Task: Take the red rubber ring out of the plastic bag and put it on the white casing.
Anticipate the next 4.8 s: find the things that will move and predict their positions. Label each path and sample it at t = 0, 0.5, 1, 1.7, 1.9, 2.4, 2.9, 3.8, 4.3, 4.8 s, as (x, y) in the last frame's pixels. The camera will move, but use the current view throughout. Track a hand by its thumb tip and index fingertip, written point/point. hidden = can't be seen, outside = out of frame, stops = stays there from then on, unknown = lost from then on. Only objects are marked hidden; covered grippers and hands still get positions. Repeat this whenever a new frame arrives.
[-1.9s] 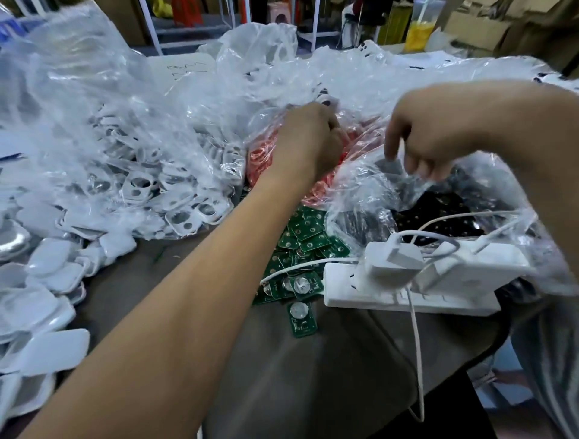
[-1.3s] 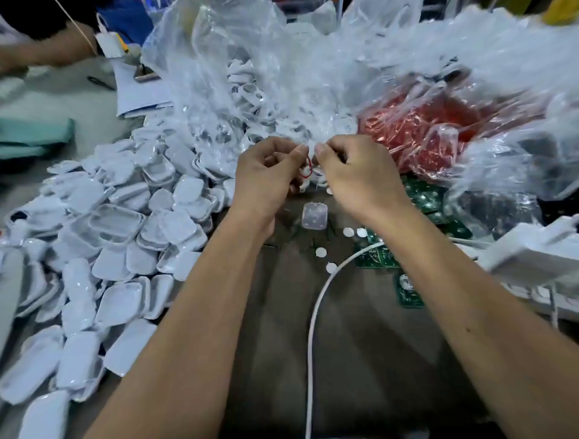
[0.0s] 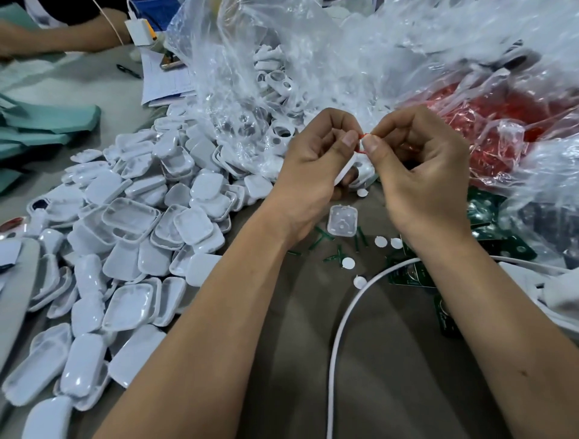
red rubber ring: (361, 136) (365, 140) (375, 140) (378, 144) (377, 145) (370, 148) (366, 151) (383, 122) (370, 136) (359, 139)
white casing with holes: hidden hidden hidden hidden hidden hidden hidden (363, 163) (352, 149) (356, 142)
white back cover: (345, 169) (344, 166) (337, 183) (326, 208) (324, 214) stops
left hand: (348, 138)/(353, 144) (348, 138)/(351, 138) (341, 150)/(354, 153) (335, 162)/(312, 186) (311, 132)/(311, 153) (305, 168)/(312, 144) (303, 129)/(275, 154) (350, 155)/(361, 154) (349, 157)/(346, 144) (353, 159)/(347, 143)
right hand: (368, 137)/(373, 141) (371, 130)/(384, 137) (384, 135)/(392, 138) (386, 140)/(395, 145) (386, 141)/(395, 146) (379, 143)/(385, 148) (375, 144)/(378, 150) (393, 128)/(399, 132) (383, 132)/(388, 135) (373, 134)/(376, 135)

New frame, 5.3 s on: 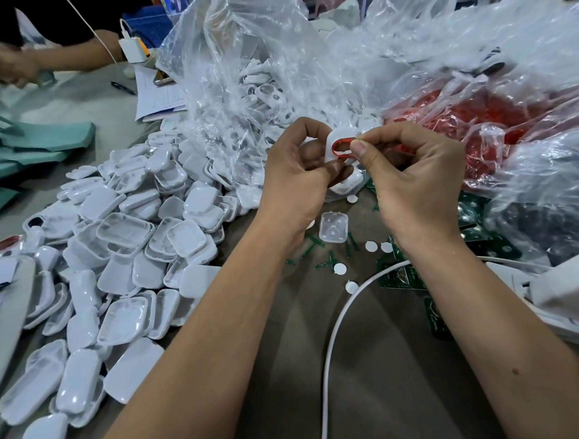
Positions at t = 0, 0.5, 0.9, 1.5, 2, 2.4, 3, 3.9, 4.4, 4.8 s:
red rubber ring: (343, 148) (345, 152) (344, 154) (340, 162) (321, 153) (306, 147) (299, 138) (344, 170) (349, 174) (348, 173)
white casing with holes: (340, 147) (344, 151) (345, 160) (343, 172) (341, 179) (314, 159) (307, 152) (334, 169) (339, 172) (339, 172)
left hand: (340, 169)/(335, 150) (351, 171)/(351, 145) (349, 173)/(351, 153) (343, 178)/(349, 160) (332, 158)/(347, 164) (316, 145)/(318, 149) (309, 137)/(304, 136) (333, 174)/(328, 157) (332, 173)/(338, 155) (330, 175)/(337, 155)
right hand: (354, 141)/(361, 138) (356, 141)/(365, 145) (352, 145)/(363, 152) (347, 155)/(355, 161) (343, 156)/(352, 163) (368, 185)/(352, 154) (330, 181)/(352, 163) (360, 159)/(346, 160) (341, 178)/(351, 165) (336, 178)/(352, 165)

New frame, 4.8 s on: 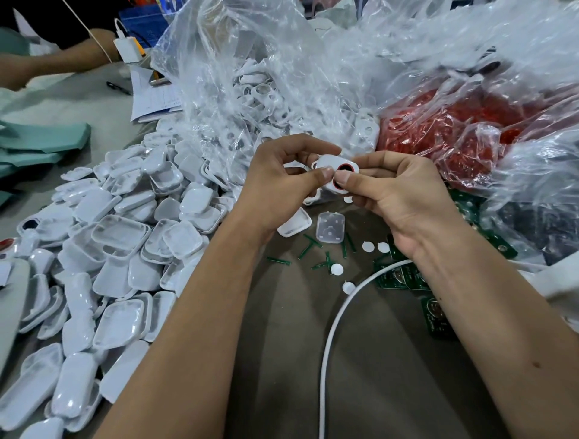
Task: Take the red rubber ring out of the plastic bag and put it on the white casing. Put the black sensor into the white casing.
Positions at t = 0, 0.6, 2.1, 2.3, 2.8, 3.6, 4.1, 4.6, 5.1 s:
red rubber ring: (344, 174) (347, 155) hidden hidden hidden hidden hidden hidden hidden
white casing with holes: (335, 172) (341, 156) (332, 189) (337, 196) (327, 176) (314, 162) (320, 167) (328, 171) (336, 177)
black oval sensor: (345, 172) (347, 155) (328, 199) (330, 204) (329, 186) (317, 171) (323, 176) (327, 181) (334, 187)
green circuit board: hidden hidden hidden (371, 167) (352, 160) hidden hidden hidden hidden
small white round button: (348, 199) (348, 199) (348, 199) (348, 199) (348, 199) hidden hidden (347, 174) (353, 168)
left hand: (326, 175)/(333, 155) (334, 147)/(328, 143) (315, 197)/(331, 172) (326, 200)/(334, 183) (325, 190)/(328, 165) (312, 178)/(315, 150) (318, 180)/(322, 154) (325, 182)/(329, 157) (334, 180)/(340, 164)
right hand: (333, 178)/(348, 165) (355, 148)/(360, 140) (381, 227)/(398, 219) (371, 159)/(381, 156) (345, 172)/(350, 155) (334, 197)/(345, 191) (344, 171)/(348, 168) (352, 179)/(352, 170) (354, 167)/(358, 167)

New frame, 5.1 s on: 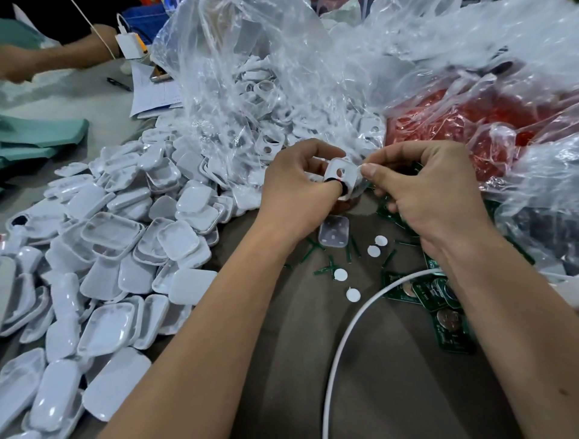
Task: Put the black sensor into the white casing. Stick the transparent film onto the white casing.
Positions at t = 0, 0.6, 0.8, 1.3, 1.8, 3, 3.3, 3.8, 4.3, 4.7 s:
red rubber ring: hidden hidden hidden hidden hidden (367, 158) (324, 134) hidden hidden hidden
white casing with holes: (341, 177) (352, 179) (351, 178) (350, 179) (351, 176) (368, 151) (322, 130) (313, 125) stops
black oval sensor: (339, 187) (350, 188) (350, 188) (349, 187) (348, 184) (367, 158) (324, 134) (319, 128) stops
transparent film insert: (334, 232) (334, 232) (334, 232) (334, 232) (334, 232) (334, 232) (334, 232) (334, 232) (336, 232) (365, 158)
left hand: (339, 181)/(345, 164) (346, 188)/(357, 164) (347, 186)/(358, 162) (347, 185)/(356, 160) (341, 189)/(358, 160) (353, 148)/(369, 134) (313, 128)/(319, 116) (306, 130)/(316, 114) (309, 135)/(310, 113) (313, 140)/(313, 109)
right hand: (361, 167)/(365, 167) (363, 161)/(367, 161) (359, 161)/(362, 159) (355, 163)/(357, 159) (351, 163)/(365, 166) (388, 121)/(399, 132) (339, 193)/(350, 205) (338, 206)/(347, 206) (336, 215)/(343, 219) (384, 150)/(376, 145)

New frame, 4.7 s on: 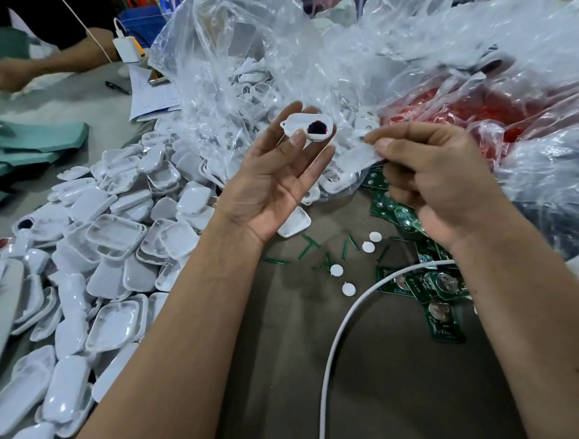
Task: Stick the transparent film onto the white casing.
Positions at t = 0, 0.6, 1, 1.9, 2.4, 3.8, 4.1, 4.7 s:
white casing with holes: (308, 127) (350, 148) (345, 147) (348, 158) (347, 160) (339, 145) (339, 148) (341, 150)
black oval sensor: (317, 128) (359, 156) (352, 148) hidden hidden (335, 155) (336, 158) (339, 161)
transparent film insert: (358, 158) (364, 133) (346, 147) (348, 159) (347, 160) (336, 145) (336, 147) (338, 152)
green circuit board: hidden (429, 145) (423, 147) (416, 151) hidden hidden hidden hidden
left hand: (308, 141)/(307, 111) (353, 175)/(344, 132) (351, 173)/(342, 132) (355, 185)/(350, 145) (352, 187)/(349, 147) (323, 144)/(355, 127) (324, 146)/(355, 132) (328, 141)/(357, 136)
right hand: (377, 149)/(368, 145) (368, 130)/(382, 115) (360, 134)/(371, 122) (352, 160)/(355, 154) (354, 160)/(358, 160) (351, 140)/(338, 154) (353, 140)/(340, 156) (352, 137)/(337, 141)

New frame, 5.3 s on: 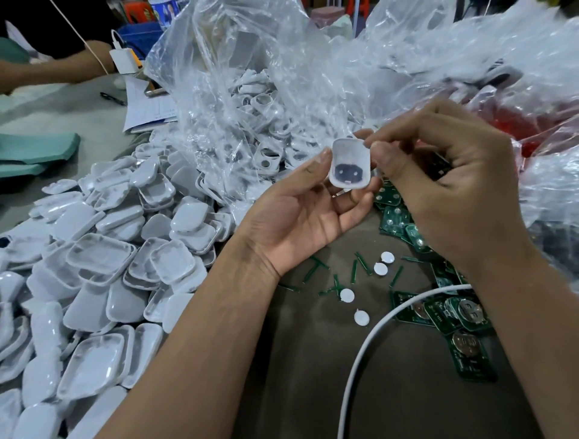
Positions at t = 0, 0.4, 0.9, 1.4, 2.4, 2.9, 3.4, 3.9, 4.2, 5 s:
white casing with holes: (350, 163) (357, 169) (352, 156) (350, 154) (343, 147) (342, 147) (341, 146) (343, 150) (339, 149) (339, 146)
black oval sensor: (348, 173) (355, 179) (353, 166) (348, 166) (349, 156) (350, 153) (347, 154) (346, 159) (339, 159) (340, 156)
transparent film insert: (350, 163) (357, 169) (352, 156) (351, 155) (343, 147) (342, 147) (341, 146) (343, 150) (339, 149) (339, 146)
green circuit board: (438, 165) (441, 163) (446, 161) hidden hidden hidden hidden hidden hidden (413, 135)
left hand: (337, 155)/(364, 149) (347, 160)/(373, 149) (340, 156)/(368, 137) (332, 154)/(362, 133) (331, 160)/(343, 127) (331, 162)/(339, 128) (330, 156)/(344, 127) (330, 152)/(347, 133) (324, 150)/(350, 134) (320, 149)/(348, 134)
right hand: (376, 145)/(370, 142) (363, 170)/(368, 164) (393, 129)/(376, 146) (380, 136)/(357, 160) (393, 151)/(365, 139) (391, 148)/(363, 134) (382, 162)/(355, 158) (374, 165)/(347, 159) (398, 147)/(381, 121) (400, 137)/(422, 111)

